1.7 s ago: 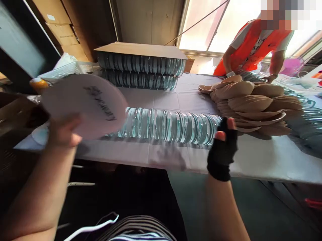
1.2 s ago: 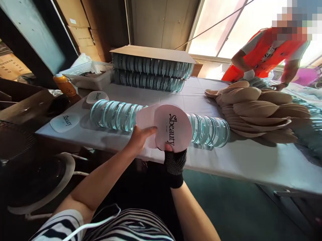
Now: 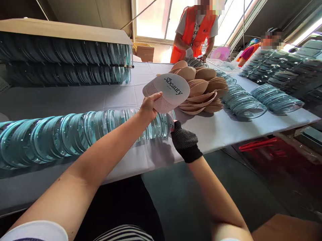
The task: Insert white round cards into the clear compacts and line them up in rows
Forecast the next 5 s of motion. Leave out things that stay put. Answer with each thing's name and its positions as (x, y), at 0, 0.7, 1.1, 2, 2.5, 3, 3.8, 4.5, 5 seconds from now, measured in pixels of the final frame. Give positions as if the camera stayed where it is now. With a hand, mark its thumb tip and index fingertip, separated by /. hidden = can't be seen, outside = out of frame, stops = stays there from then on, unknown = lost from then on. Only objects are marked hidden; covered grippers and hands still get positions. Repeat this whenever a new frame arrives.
stack of white round cards: (166, 92) (165, 94) (162, 100) (148, 93) (148, 95) (146, 92) (133, 90) (132, 93) (128, 94)
white round logo card: (172, 88) (170, 91) (176, 95) (159, 125) (156, 122) hidden hidden hidden hidden
white round logo card: hidden hidden hidden (154, 89) (153, 91) (153, 89) (154, 142) (142, 128) hidden
left hand: (162, 93)/(161, 91) (163, 94)/(161, 92) (164, 102)/(161, 96) (145, 93)/(143, 90) (145, 94)/(143, 89) (145, 94)/(143, 89) (129, 89)/(127, 86) (129, 92)/(127, 87) (127, 97)/(127, 90)
right hand: (176, 129)/(178, 125) (171, 130)/(166, 132) (190, 106)/(197, 96) (166, 131)/(168, 127) (159, 126)/(160, 127) (171, 113)/(175, 105) (159, 148)/(162, 141) (143, 131)/(143, 133) (160, 103)/(168, 91)

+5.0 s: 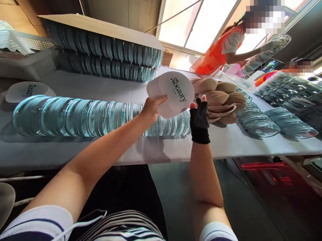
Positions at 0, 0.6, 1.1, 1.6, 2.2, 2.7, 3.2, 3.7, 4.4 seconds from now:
stack of white round cards: (168, 94) (153, 86) (152, 90) (149, 89) (148, 93) (132, 86) (130, 87) (129, 87) (117, 88)
white round logo card: (178, 92) (172, 142) (155, 126) hidden hidden hidden hidden hidden hidden
white round logo card: hidden (159, 82) (157, 88) (155, 88) (160, 91) (151, 142) (141, 125) (141, 121) hidden
left hand: (169, 96)/(166, 91) (151, 86)/(147, 81) (150, 92)/(148, 86) (153, 92)/(147, 82) (150, 99)/(147, 94) (129, 86)/(126, 81) (128, 88)/(125, 82) (128, 88)/(124, 81) (123, 95)/(123, 93)
right hand: (192, 106)/(199, 97) (180, 147)/(182, 142) (159, 128)/(159, 130) (152, 135)/(152, 133) (167, 106)/(173, 93) (156, 149)/(159, 139) (145, 123)/(147, 126) (141, 125)/(142, 125) (141, 100)/(147, 91)

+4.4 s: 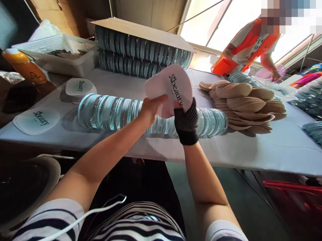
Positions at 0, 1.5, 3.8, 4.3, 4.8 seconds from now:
stack of white round cards: (161, 90) (151, 86) hidden (144, 87) (132, 85)
white round logo card: (177, 88) (158, 123) hidden hidden hidden
left hand: (167, 97)/(164, 94) (151, 85)/(148, 80) unknown
right hand: (182, 102)/(185, 94) (160, 126)/(158, 127) unknown

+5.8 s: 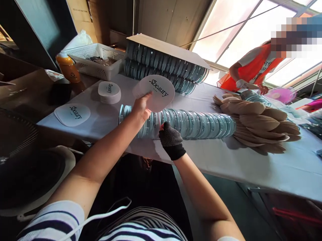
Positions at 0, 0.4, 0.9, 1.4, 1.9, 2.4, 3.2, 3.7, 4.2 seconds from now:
stack of white round cards: (154, 92) (155, 92) (149, 91) (142, 90) (140, 92) (141, 90) (131, 88) (129, 88) (126, 88)
white round logo card: (159, 90) (161, 90) (164, 87) (152, 137) (148, 125) hidden hidden hidden hidden
white round logo card: hidden hidden hidden (148, 87) (145, 90) (146, 88) (142, 142) (135, 121) hidden
left hand: (153, 92)/(150, 86) (155, 92)/(151, 87) (156, 94)/(152, 90) (141, 89)/(137, 83) (139, 90)/(137, 84) (141, 90)/(137, 84) (129, 87)/(126, 80) (126, 87)/(124, 82) (121, 87)/(121, 81)
right hand: (163, 129)/(162, 129) (160, 131)/(155, 127) (175, 101)/(175, 94) (156, 141)/(157, 131) (151, 129)/(151, 130) (153, 121)/(153, 117) (147, 147)/(148, 134) (138, 128)/(139, 129) (127, 135)/(126, 126)

